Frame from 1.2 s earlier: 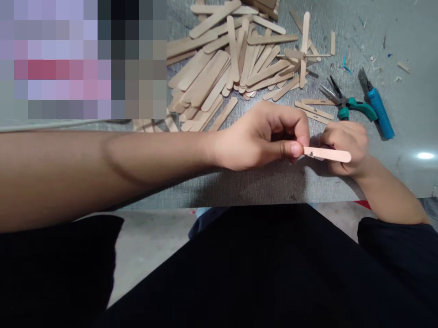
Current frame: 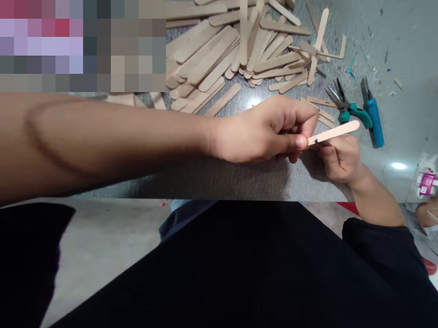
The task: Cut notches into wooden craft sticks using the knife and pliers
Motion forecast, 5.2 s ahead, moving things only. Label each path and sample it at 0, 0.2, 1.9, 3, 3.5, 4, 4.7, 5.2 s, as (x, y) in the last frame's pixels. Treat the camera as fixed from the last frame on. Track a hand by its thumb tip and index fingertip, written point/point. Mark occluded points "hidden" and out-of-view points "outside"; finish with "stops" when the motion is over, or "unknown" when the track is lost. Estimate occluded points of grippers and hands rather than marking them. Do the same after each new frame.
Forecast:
wooden craft stick: (330, 135) (331, 139) (333, 179) (325, 178) (323, 179) (325, 173) (320, 109) (319, 113)
pink-handled folding knife: (318, 147) (318, 149) (325, 167) (319, 167) (320, 167) (320, 163) (325, 159) (332, 165)
left hand: (331, 167)/(296, 150) (319, 159)/(298, 145) (306, 168)/(295, 174) (285, 169)/(291, 169) (283, 173)/(289, 171) (286, 162)/(290, 165) (305, 124)/(304, 123) (304, 122)/(298, 127)
right hand: (321, 151)/(312, 156) (320, 154)/(310, 156) (314, 168)/(317, 165) (311, 162)/(319, 167) (312, 164)/(316, 168) (312, 163)/(315, 166) (324, 144)/(309, 157) (351, 155)/(310, 162)

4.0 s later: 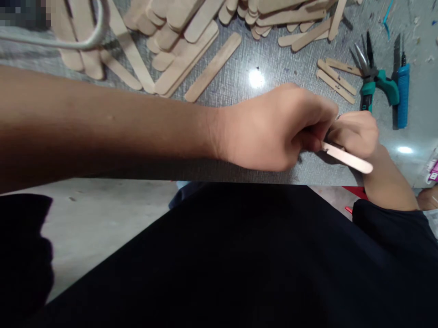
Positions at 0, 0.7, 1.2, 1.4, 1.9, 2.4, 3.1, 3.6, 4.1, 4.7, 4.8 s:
wooden craft stick: (344, 157) (343, 77) (339, 84) (343, 82) (332, 87) (346, 52) (345, 83) (312, 83) (308, 94) (304, 93) (304, 93)
pink-handled folding knife: (333, 146) (346, 141) (358, 149) (355, 148) (341, 147) (361, 132) (351, 119) (319, 122) (312, 127) (313, 125) (313, 124)
left hand: (297, 142)/(304, 146) (323, 96)/(321, 96) (320, 95)/(312, 101) (325, 96)/(313, 104) (301, 74)/(303, 78) (315, 46)/(311, 57) (327, 106)/(314, 120) (295, 91)/(282, 113) (289, 98)/(274, 122) (285, 102)/(270, 117) (285, 102)/(271, 117)
right hand: (326, 145)/(327, 148) (352, 122)/(325, 138) (392, 137)/(328, 144) (378, 136)/(329, 158) (333, 155)/(320, 175) (340, 139)/(328, 146) (347, 123)/(333, 139) (322, 125)/(318, 140) (317, 135)/(319, 145) (314, 129)/(324, 147) (314, 128)/(323, 147)

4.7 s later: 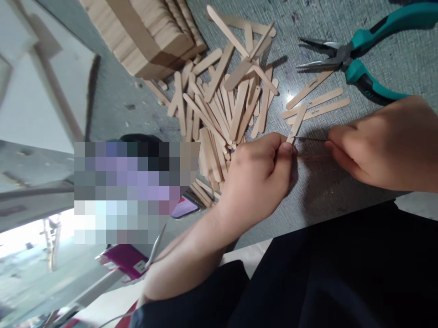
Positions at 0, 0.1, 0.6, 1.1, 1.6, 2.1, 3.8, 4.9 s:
wooden craft stick: (296, 125) (297, 125) (296, 125) (298, 124) (296, 125) (297, 124) (294, 109) (306, 155)
pink-handled folding knife: (326, 141) (327, 142) (326, 142) (327, 144) (328, 145) (326, 143) (335, 146) (335, 146)
teal-handled needle-nose pliers: (360, 58) (360, 58) (360, 58) (360, 58) (360, 58) (360, 58) (361, 60) (379, 127)
left hand: (288, 148)/(284, 171) (288, 147)/(285, 170) (285, 146)/(288, 167) (289, 149)/(285, 165) (287, 148)/(278, 172) (287, 147)/(278, 172) (287, 142)/(297, 149) (299, 186)/(271, 175)
right hand: (329, 147)/(357, 152) (327, 148)/(356, 153) (326, 146)/(349, 151) (341, 137)/(356, 154) (335, 143)/(360, 155) (332, 142)/(359, 153) (333, 119)/(356, 76) (358, 138)/(355, 131)

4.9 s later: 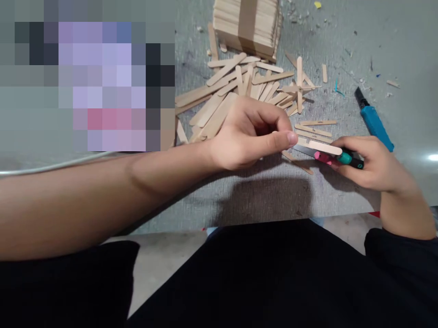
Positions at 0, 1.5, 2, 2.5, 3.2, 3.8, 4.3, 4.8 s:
wooden craft stick: (316, 145) (327, 163) (317, 138) (303, 177) (301, 170) (293, 192) (288, 197) (296, 186)
teal-handled needle-nose pliers: (342, 157) hidden (334, 161) (334, 173) (333, 171) (330, 181) (328, 182) (331, 177)
left hand: (307, 158)/(280, 153) (308, 168)/(306, 158) (304, 148)/(277, 154) (310, 172)/(267, 169) (307, 166)/(267, 163) (302, 188)/(263, 171) (302, 185)/(263, 169) (312, 172)/(265, 161)

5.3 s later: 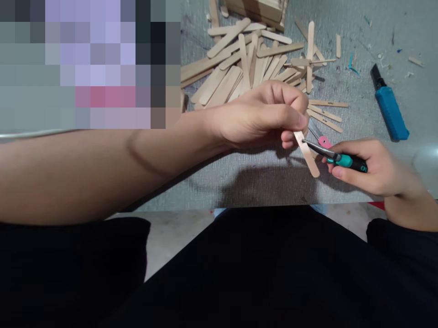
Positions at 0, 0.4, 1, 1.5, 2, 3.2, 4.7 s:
wooden craft stick: (306, 152) (304, 153) (301, 144) (302, 131) (304, 135) (292, 162) (266, 127)
teal-handled needle-nose pliers: (340, 159) (340, 157) (340, 151) (339, 144) (338, 143) (340, 148) (333, 135)
left hand: (340, 127)/(279, 132) (336, 131)/(278, 134) (340, 117)/(301, 126) (330, 94)/(298, 111) (324, 94)/(291, 111) (331, 142)/(304, 148) (293, 96)/(282, 114)
right hand: (327, 172)/(323, 168) (327, 167)/(324, 163) (330, 161)/(327, 156) (333, 152)/(328, 145) (332, 152)/(326, 142) (329, 156)/(333, 148) (332, 142)/(327, 129)

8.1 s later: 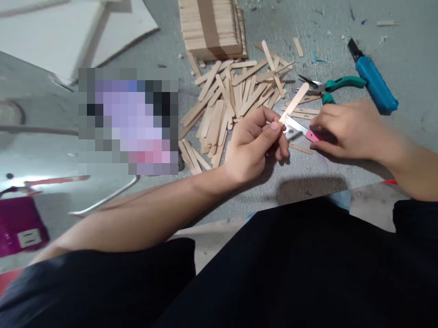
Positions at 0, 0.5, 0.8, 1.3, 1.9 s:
wooden craft stick: (294, 104) (294, 108) (305, 119) (318, 142) (318, 145)
pink-handled folding knife: (313, 137) (319, 119) (327, 129) (325, 138) (323, 138)
left hand: (287, 120)/(277, 132) (284, 122)/(280, 135) (292, 134)/(287, 143) (302, 149)/(296, 157) (310, 160)/(295, 155)
right hand: (310, 141)/(316, 131) (320, 119)/(324, 123) (321, 136)/(318, 133) (314, 146)/(305, 137) (318, 141)/(308, 138)

